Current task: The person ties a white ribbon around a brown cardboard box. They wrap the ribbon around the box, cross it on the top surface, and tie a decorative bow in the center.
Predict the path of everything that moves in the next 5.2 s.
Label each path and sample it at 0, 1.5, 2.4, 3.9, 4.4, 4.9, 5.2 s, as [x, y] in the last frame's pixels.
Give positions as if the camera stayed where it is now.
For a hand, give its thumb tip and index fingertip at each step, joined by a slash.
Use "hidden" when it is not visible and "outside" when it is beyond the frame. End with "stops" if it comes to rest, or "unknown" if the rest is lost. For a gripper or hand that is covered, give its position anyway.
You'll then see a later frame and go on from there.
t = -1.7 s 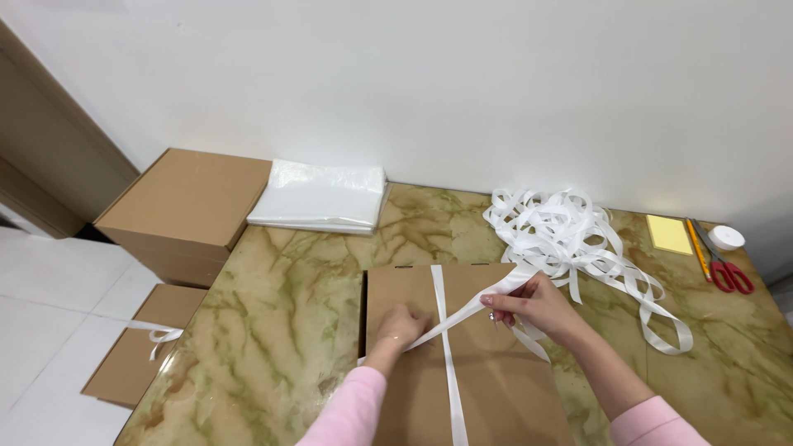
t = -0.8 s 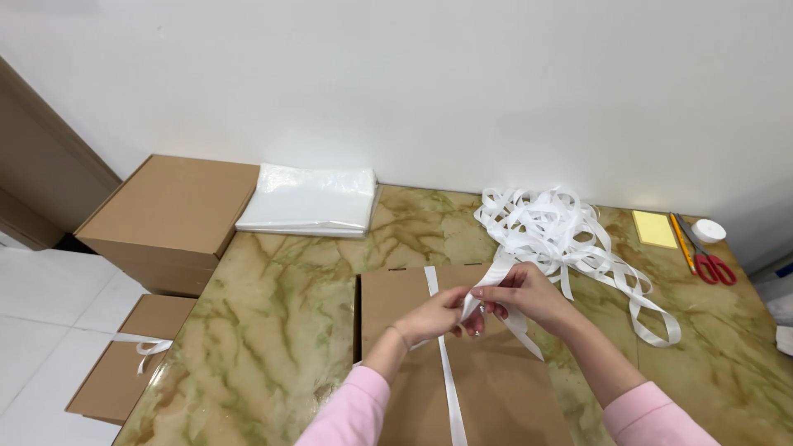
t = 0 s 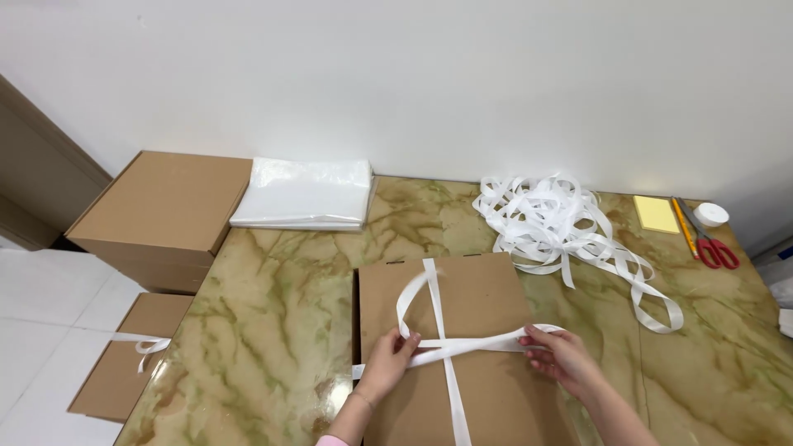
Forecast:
length of white ribbon: [449, 348] [412, 329] [447, 347] [451, 363] [453, 359] [452, 356] [461, 365]
left hand: [418, 334]/[415, 346] [359, 299]/[388, 309] [397, 350]/[384, 372] [413, 375]/[425, 363] [424, 379]/[447, 357] [398, 368]/[419, 331] [329, 341]/[336, 317]
right hand: [525, 328]/[523, 334] [395, 307]/[397, 322] [519, 314]/[541, 291] [459, 372]/[464, 377] [472, 363]/[477, 343] [482, 353]/[488, 353] [605, 361]/[616, 366]

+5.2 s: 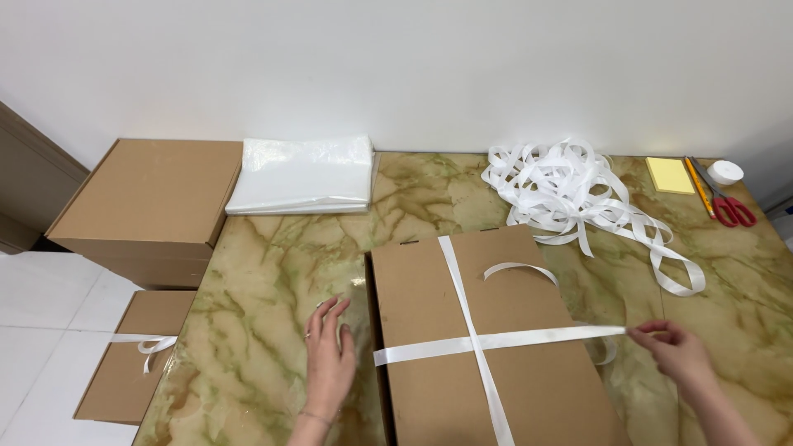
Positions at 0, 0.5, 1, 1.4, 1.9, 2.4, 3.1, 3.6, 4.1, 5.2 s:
length of white ribbon: [477, 342] [477, 341] [485, 333] [489, 332] [472, 337] [475, 337] [473, 339] [473, 335] [469, 330] [468, 326]
left hand: [343, 330]/[348, 304] [487, 362]/[497, 339] [509, 356]/[506, 320] [500, 351]/[499, 311] [480, 365]/[466, 375] [477, 358]/[471, 366] [464, 357]/[455, 358] [345, 310]/[345, 313] [319, 324]/[316, 303] [455, 339]/[442, 331]
right hand: [627, 328]/[638, 331] [549, 293]/[552, 269] [600, 256]/[601, 254] [639, 308]/[626, 299] [523, 346]/[534, 353] [515, 345]/[524, 353] [488, 348]/[498, 359] [551, 318]/[570, 287] [562, 285]/[564, 283] [513, 332]/[521, 318]

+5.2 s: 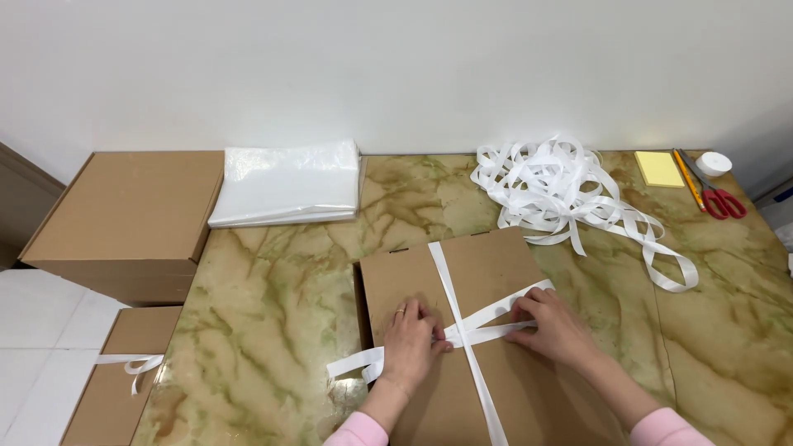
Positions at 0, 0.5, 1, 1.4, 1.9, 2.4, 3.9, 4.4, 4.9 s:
length of white ribbon: [463, 333] [464, 331] [463, 337] [463, 338] [463, 338] [468, 342] [487, 345] [487, 341] [477, 337]
left hand: [451, 347]/[437, 339] [444, 336]/[448, 334] [435, 342]/[437, 355] [404, 357]/[438, 342] [367, 345]/[386, 340] [357, 346]/[376, 342] [482, 339]/[482, 329] [477, 330]/[490, 306] [440, 316]/[446, 324]
right hand: [509, 337]/[517, 323] [505, 328]/[509, 330] [523, 341]/[498, 331] [510, 377]/[490, 344] [529, 305]/[531, 293] [564, 322]/[571, 338] [505, 319]/[495, 315] [510, 330]/[484, 324] [526, 330]/[520, 320]

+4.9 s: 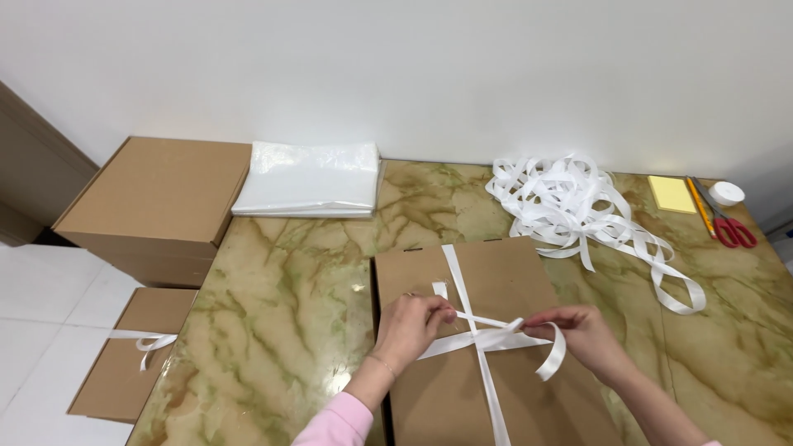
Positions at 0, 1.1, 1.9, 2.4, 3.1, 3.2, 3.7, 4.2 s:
length of white ribbon: [482, 334] [483, 331] [484, 348] [484, 348] [484, 350] [486, 353] stops
left hand: [448, 311]/[453, 319] [422, 294]/[412, 310] [371, 350]/[368, 364] [464, 355]/[450, 345] [476, 317]/[483, 330] [485, 318]/[489, 331] [489, 319]/[492, 332] [478, 322]/[483, 322]
right hand: [530, 332]/[525, 322] [548, 318]/[551, 312] [586, 355]/[586, 351] [504, 360]/[522, 348] [543, 329]/[537, 346] [538, 333]/[540, 380] [556, 377]/[559, 399] [515, 328]/[514, 316]

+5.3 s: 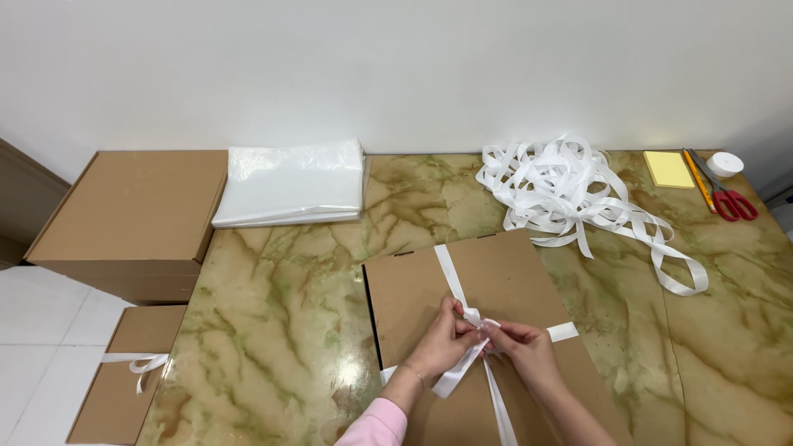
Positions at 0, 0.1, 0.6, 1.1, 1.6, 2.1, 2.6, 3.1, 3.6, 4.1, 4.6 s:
left hand: [484, 330]/[465, 319] [483, 332]/[466, 317] [477, 339]/[475, 309] [461, 333]/[479, 314] [462, 332]/[465, 330] [441, 331]/[445, 327] [436, 327]/[440, 324] [474, 350]/[465, 344] [450, 364]/[486, 332] [457, 369]/[481, 346] [457, 360]/[459, 357]
right hand: [486, 328]/[482, 322] [488, 325]/[484, 320] [498, 337]/[493, 344] [491, 333]/[490, 331] [498, 344]/[494, 341] [518, 349]/[521, 350] [524, 352]/[522, 351] [524, 363]/[526, 384] [505, 365]/[510, 385] [520, 393]/[523, 408] [515, 335]/[517, 361]

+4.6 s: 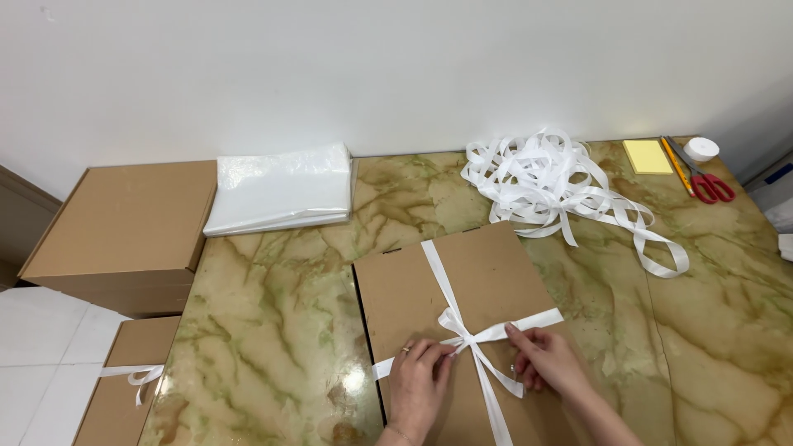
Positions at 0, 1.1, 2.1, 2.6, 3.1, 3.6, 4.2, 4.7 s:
brown cardboard box: [470, 342] [470, 342] [470, 342] [470, 342] [470, 342] [465, 340] [466, 330] [444, 326]
left hand: [452, 353]/[453, 350] [446, 314]/[439, 314] [434, 318]/[430, 329] [399, 336]/[366, 311] [346, 346]/[342, 341] [351, 272]/[341, 272] [341, 393]/[330, 391] unknown
right hand: [508, 325]/[511, 351] [492, 325]/[496, 343] [509, 345]/[516, 358] [588, 359]/[581, 368] unknown

